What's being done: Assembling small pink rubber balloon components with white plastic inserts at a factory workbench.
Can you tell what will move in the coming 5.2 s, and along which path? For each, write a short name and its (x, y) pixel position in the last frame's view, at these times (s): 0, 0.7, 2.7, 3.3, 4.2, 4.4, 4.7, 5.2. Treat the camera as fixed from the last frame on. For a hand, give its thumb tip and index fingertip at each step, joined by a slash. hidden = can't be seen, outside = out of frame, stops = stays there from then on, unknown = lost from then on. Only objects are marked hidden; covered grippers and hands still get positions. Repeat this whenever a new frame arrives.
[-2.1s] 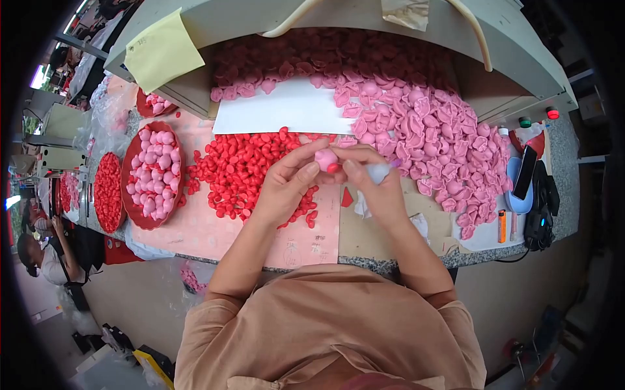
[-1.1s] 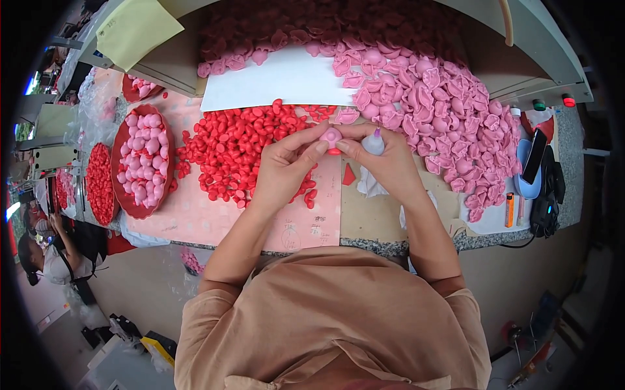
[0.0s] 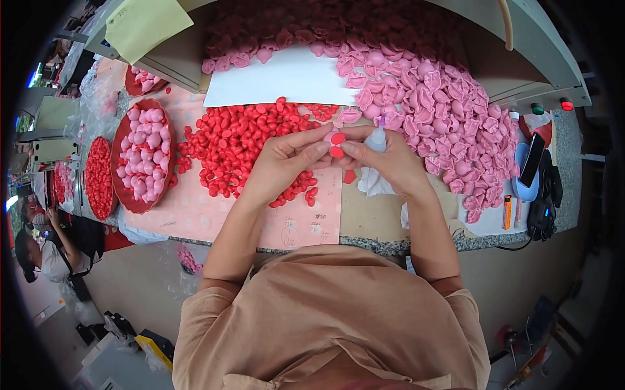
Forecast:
pink toy body with red feet: (336, 143) (335, 145) (336, 144) (336, 144) (334, 138) (333, 136) (308, 120) (311, 142)
glue bottle with purple nozzle: (376, 139) (374, 140) (374, 140) (373, 140) (379, 143) (380, 143) (396, 180) (361, 141)
crumpled white tissue: (373, 182) (373, 182) (373, 182) (373, 182) (373, 182) (373, 182) (367, 176) (315, 143)
left hand: (321, 145)/(329, 124) (323, 148)/(328, 130) (324, 147)/(331, 130) (325, 148)/(330, 130) (321, 145)/(327, 121) (324, 144)/(330, 119) (295, 125)/(307, 100) (316, 142)/(330, 121)
right hand: (347, 145)/(338, 136) (345, 148)/(339, 139) (346, 146)/(339, 138) (346, 146)/(339, 138) (348, 143)/(339, 126) (351, 143)/(343, 127) (384, 179)/(378, 163) (337, 138)/(333, 127)

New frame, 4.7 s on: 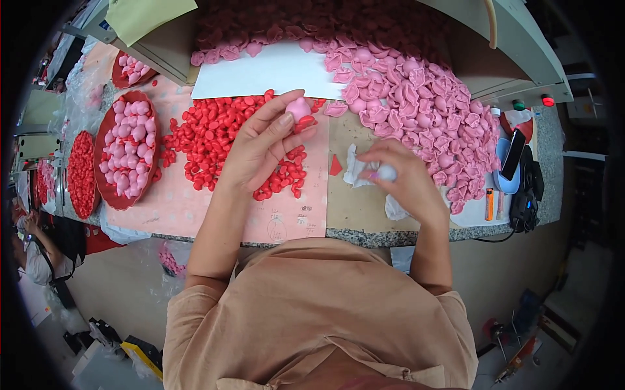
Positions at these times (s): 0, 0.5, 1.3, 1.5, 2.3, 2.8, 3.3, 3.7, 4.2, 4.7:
pink toy body with red feet: (300, 112) (302, 134) (314, 137) (308, 141) (319, 126) (309, 122) (319, 122) (322, 124) (320, 128) (322, 133)
glue bottle with purple nozzle: (384, 173) (352, 132) (369, 144) (365, 143) (385, 130) (375, 125) (362, 126) (361, 121) (360, 123) (358, 127)
crumpled white tissue: (355, 168) (308, 131) (327, 126) (317, 130) (345, 129) (353, 170) stops
left hand: (287, 116)/(299, 93) (307, 133)/(320, 114) (303, 128)/(320, 118) (303, 126)/(319, 113) (309, 127)/(320, 107) (293, 114)/(315, 105) (305, 127)/(315, 105) (309, 126)/(323, 119) (309, 132)/(318, 110) (311, 134)/(320, 119)
right hand: (372, 172)/(366, 156) (328, 129)/(325, 118) (343, 135)/(335, 124) (341, 129)/(334, 116) (354, 129)/(349, 116) (345, 132)/(342, 119) (331, 127)/(324, 112) (334, 124)/(325, 116) (332, 129)/(325, 113) (331, 135)/(324, 127)

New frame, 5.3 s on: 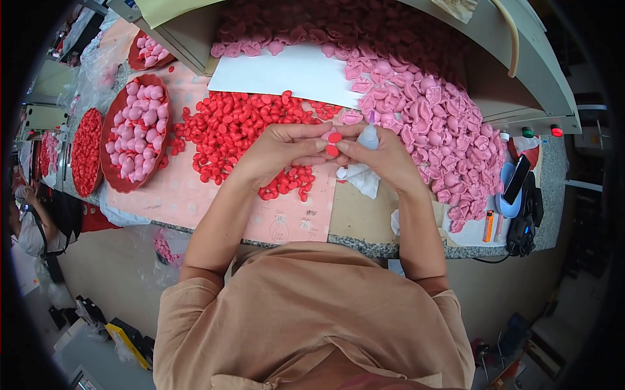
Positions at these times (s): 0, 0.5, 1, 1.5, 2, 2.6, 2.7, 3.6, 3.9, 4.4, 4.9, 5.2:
glue bottle with purple nozzle: (368, 137) (368, 138) (368, 138) (368, 138) (371, 140) (374, 135) (374, 136) (375, 135) (378, 139) (399, 126) (395, 176) (381, 185)
right hand: (342, 144)/(335, 134) (342, 145)/(335, 133) (342, 144)/(335, 132) (343, 144)/(334, 133) (343, 142)/(338, 120) (345, 139)/(339, 122) (346, 139)/(339, 122) (345, 137)/(342, 127) (350, 134)/(347, 130) (373, 114)/(364, 107) (374, 168)/(371, 151) (367, 179)/(363, 162)

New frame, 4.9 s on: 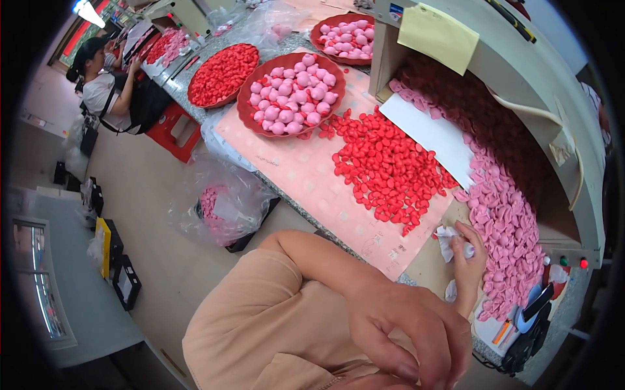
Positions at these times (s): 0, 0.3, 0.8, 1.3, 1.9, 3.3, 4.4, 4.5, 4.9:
glue bottle with purple nozzle: (468, 251) (456, 253) (484, 280) (496, 268) (467, 221) (446, 205) (461, 213) (460, 214) (455, 215)
crumpled white tissue: (446, 242) (444, 236) (463, 277) (470, 277) stops
pink half shell: (460, 195) (460, 195) (460, 195) (459, 191) (449, 198) (416, 183) (432, 180) (432, 182) (439, 183)
red triangular scrap: hidden (435, 229) (440, 225) (440, 256) stops
left hand: (392, 382)/outside (434, 361)/outside (431, 249)/(446, 245) (456, 199)/(458, 188) (449, 202)/(460, 190) (428, 167)/(431, 173) (431, 175)/(435, 173) (432, 178)/(429, 174) (438, 186)/(434, 180)
right hand: (458, 238)/(461, 224) (448, 244)/(452, 229) (475, 267)/(481, 254) (491, 250)/(489, 239) (458, 209)/(453, 203) (438, 195)/(446, 189) (444, 198)/(442, 189) stops

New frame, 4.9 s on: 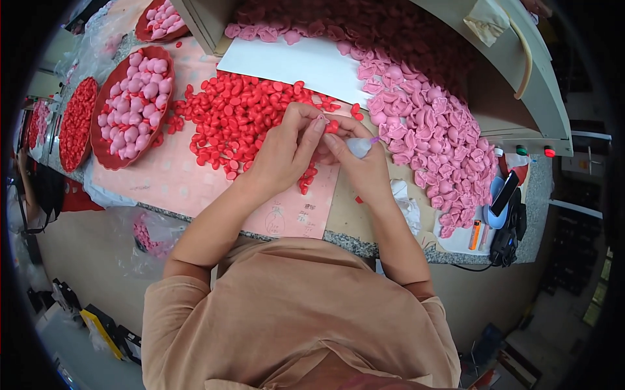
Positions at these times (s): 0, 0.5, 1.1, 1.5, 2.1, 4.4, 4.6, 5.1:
glue bottle with purple nozzle: (359, 147) (368, 146) (374, 147) (372, 150) (371, 151) (374, 138) (377, 130) (404, 134)
pink half shell: (321, 120) (327, 123) (331, 129) (337, 133) (336, 133) (311, 109) (315, 117) (333, 128)
small red feet piece: (332, 127) (339, 129) (343, 130) (348, 135) (347, 135) (305, 121) (302, 123) (320, 125)
left hand: (320, 124)/(314, 118) (326, 130)/(321, 120) (328, 136)/(323, 123) (330, 139)/(330, 127) (329, 139)/(332, 128) (283, 97)/(309, 92) (280, 98)/(311, 94) (313, 114)/(336, 109)
right hand: (330, 136)/(327, 120) (338, 136)/(330, 126) (340, 137)/(335, 125) (342, 143)/(338, 130) (340, 143)/(337, 133) (352, 139)/(353, 123) (360, 140)/(362, 124) (408, 139)/(407, 129)

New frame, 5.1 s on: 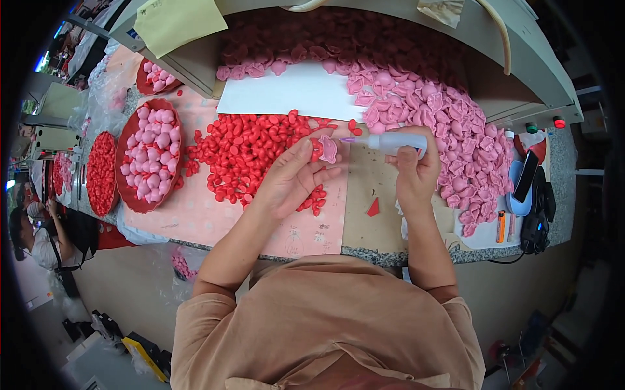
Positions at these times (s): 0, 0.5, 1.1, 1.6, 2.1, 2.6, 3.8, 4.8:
glue bottle with purple nozzle: (395, 142) (383, 149) stops
left hand: (305, 141)/(330, 129) (307, 142)/(331, 135) (308, 142)/(332, 135) (308, 142)/(333, 137) (309, 143)/(334, 137) (310, 144)/(333, 137) (308, 143)/(331, 135) (316, 151)/(320, 121)
right hand: (399, 147)/(399, 135) (377, 153)/(385, 141) (374, 151)/(384, 143) (373, 152)/(384, 143) (370, 155)/(383, 145) (370, 153)/(385, 143) (365, 159)/(381, 145) (367, 156)/(386, 141)

